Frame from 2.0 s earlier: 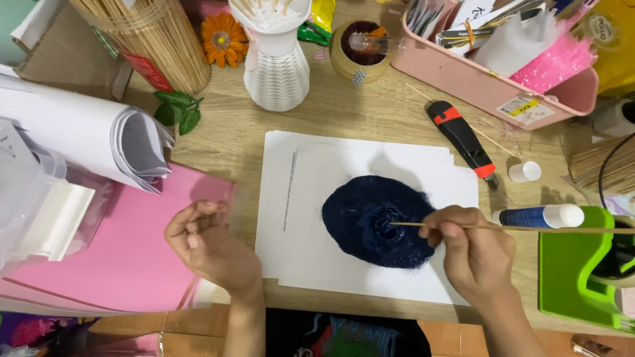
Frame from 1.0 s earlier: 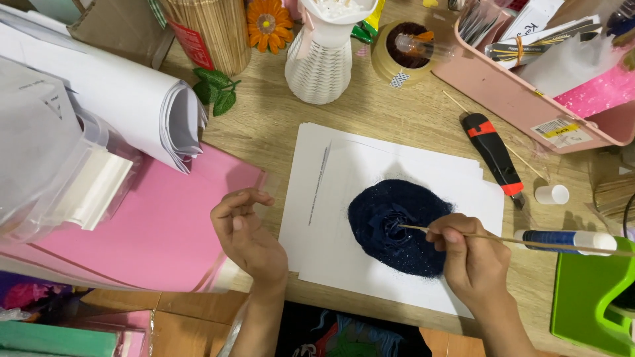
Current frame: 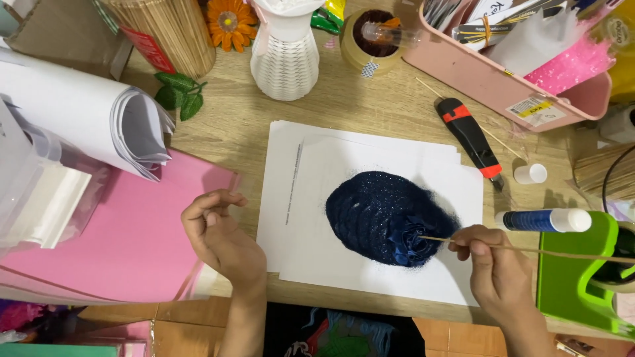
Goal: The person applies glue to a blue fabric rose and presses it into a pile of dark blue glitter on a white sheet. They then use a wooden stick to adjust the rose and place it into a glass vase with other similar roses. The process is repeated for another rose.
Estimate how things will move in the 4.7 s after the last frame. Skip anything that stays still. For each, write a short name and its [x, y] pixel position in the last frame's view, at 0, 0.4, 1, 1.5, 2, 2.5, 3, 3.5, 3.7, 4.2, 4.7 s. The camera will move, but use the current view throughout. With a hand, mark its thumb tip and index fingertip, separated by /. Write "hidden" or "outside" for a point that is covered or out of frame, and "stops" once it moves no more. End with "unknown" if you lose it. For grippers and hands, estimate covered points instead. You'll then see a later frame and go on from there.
dark blue fabric rose on a wooden stick: [411, 237] [432, 234] [430, 217] [409, 204] [394, 205] [388, 216] [388, 222] [381, 214] [381, 211] [402, 221] [440, 213]
right hand: [485, 244]/[467, 242] [504, 236]/[484, 238] [502, 214]/[485, 219] [468, 194]/[452, 202] [446, 184]/[430, 194] [440, 198]/[425, 207] [442, 209]/[426, 217] [427, 207]/[413, 213] [427, 216]/[412, 218] [465, 298]/[439, 285] [491, 289]/[506, 249]

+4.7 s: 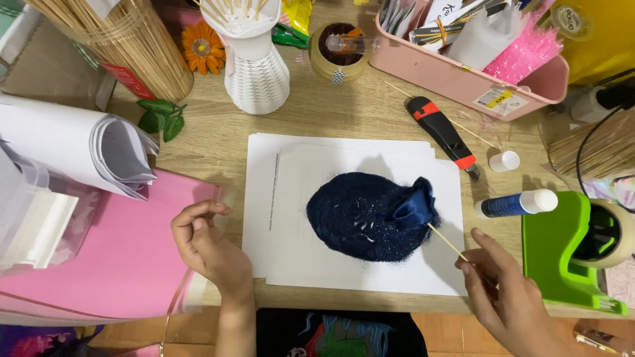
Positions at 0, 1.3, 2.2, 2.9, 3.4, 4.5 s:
dark blue fabric rose on a wooden stick: [414, 206] [428, 211] [425, 195] [347, 207] [334, 215] [326, 207]
right hand: [468, 275]/[477, 234] [472, 264]/[464, 257] [420, 165]/[418, 149] [438, 179]/[426, 177] [407, 197]/[387, 195] [400, 211]/[385, 207]

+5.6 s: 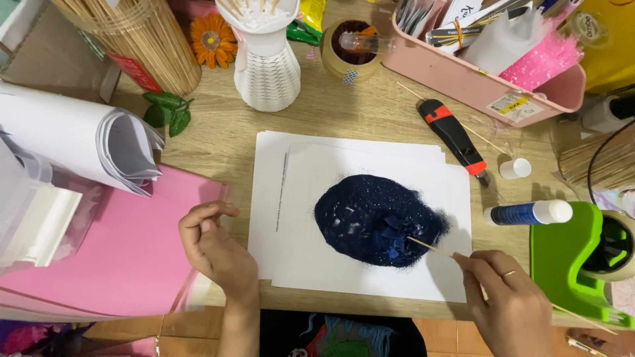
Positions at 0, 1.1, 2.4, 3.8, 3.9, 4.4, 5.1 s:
dark blue fabric rose on a wooden stick: [393, 234] [396, 215] [400, 215] [372, 145] [377, 140] [465, 168] [494, 217]
left hand: [206, 222]/[215, 209] [205, 223]/[214, 208] [207, 224]/[215, 210] [210, 222]/[220, 206] [214, 221]/[225, 207] [312, 224]/[310, 196] [513, 262]/[481, 191]
right hand: [471, 261]/[460, 257] [458, 246]/[446, 234] [471, 258]/[468, 251] [427, 171]/[429, 169] [425, 157]/[426, 154] [456, 159]/[455, 164] [465, 166]/[460, 169]

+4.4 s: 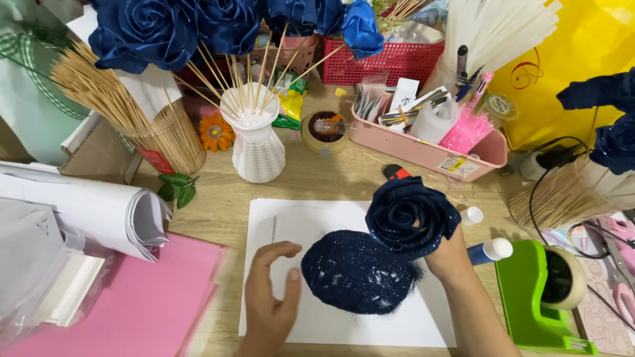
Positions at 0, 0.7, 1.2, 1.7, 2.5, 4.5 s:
dark blue fabric rose on a wooden stick: [411, 217] [428, 250] [474, 234] outside outside outside
clear jar of sticks and glittered blue roses: [554, 198] [554, 198] [554, 198] [554, 198] [546, 209] [537, 208]
left hand: [294, 270]/[293, 248] [428, 276]/[405, 230] [409, 289]/[375, 212] [383, 256]/[379, 221] [598, 220]/[571, 208] [560, 149]/[584, 153]
right hand: [402, 210]/[404, 215] [404, 215]/[403, 217] [456, 222]/[451, 225] outside outside outside

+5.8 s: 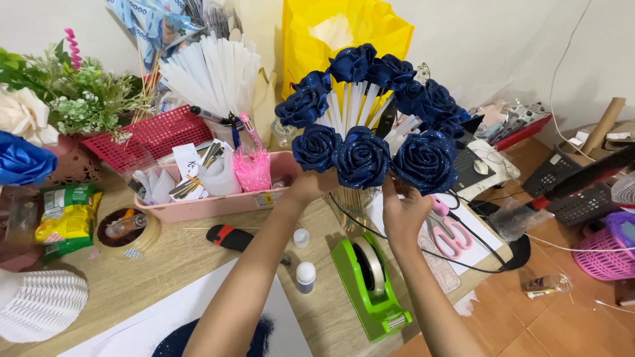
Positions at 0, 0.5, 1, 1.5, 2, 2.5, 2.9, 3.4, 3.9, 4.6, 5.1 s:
left hand: [290, 210]/[293, 205] [342, 172]/[338, 170] [350, 171]/[342, 171] [289, 243]/[290, 245] outside outside outside outside outside outside outside/[52, 354]
right hand: [384, 173]/[385, 171] [384, 175]/[384, 171] [378, 180]/[382, 176] [404, 243]/[401, 234] [301, 302]/[300, 298] [184, 353]/[183, 339] [76, 320]/[68, 313] outside outside outside outside

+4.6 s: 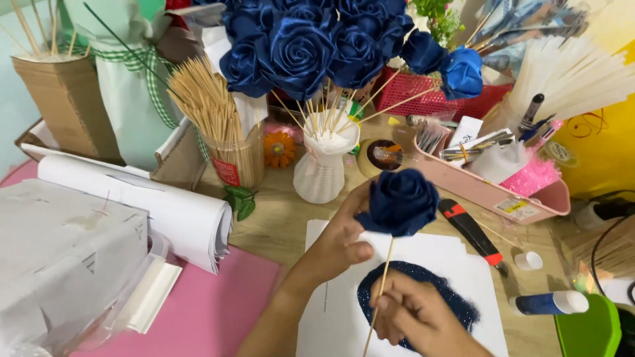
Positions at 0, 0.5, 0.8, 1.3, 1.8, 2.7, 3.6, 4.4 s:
dark blue fabric rose on a wooden stick: [402, 201] [408, 238] [404, 244] [408, 244] [423, 251] [436, 266] [428, 277] [434, 286]
blue and white glue stick: [548, 303] [548, 303] [548, 303] [548, 303] [548, 303] [559, 311] [467, 249] [484, 264]
left hand: [374, 250]/[383, 178] [420, 282]/[412, 232] [416, 286]/[407, 228] [415, 282]/[405, 239] [423, 288]/[414, 259] [418, 300]/[411, 274] [433, 310]/[427, 279] [438, 324]/[425, 292]
right hand: [380, 296]/[374, 306] [379, 319]/[373, 325] [382, 336]/[376, 338] [436, 349]/[412, 339] [546, 312]/[526, 313] [567, 306]/[547, 303] [445, 245]/[443, 248] [460, 257]/[451, 260]

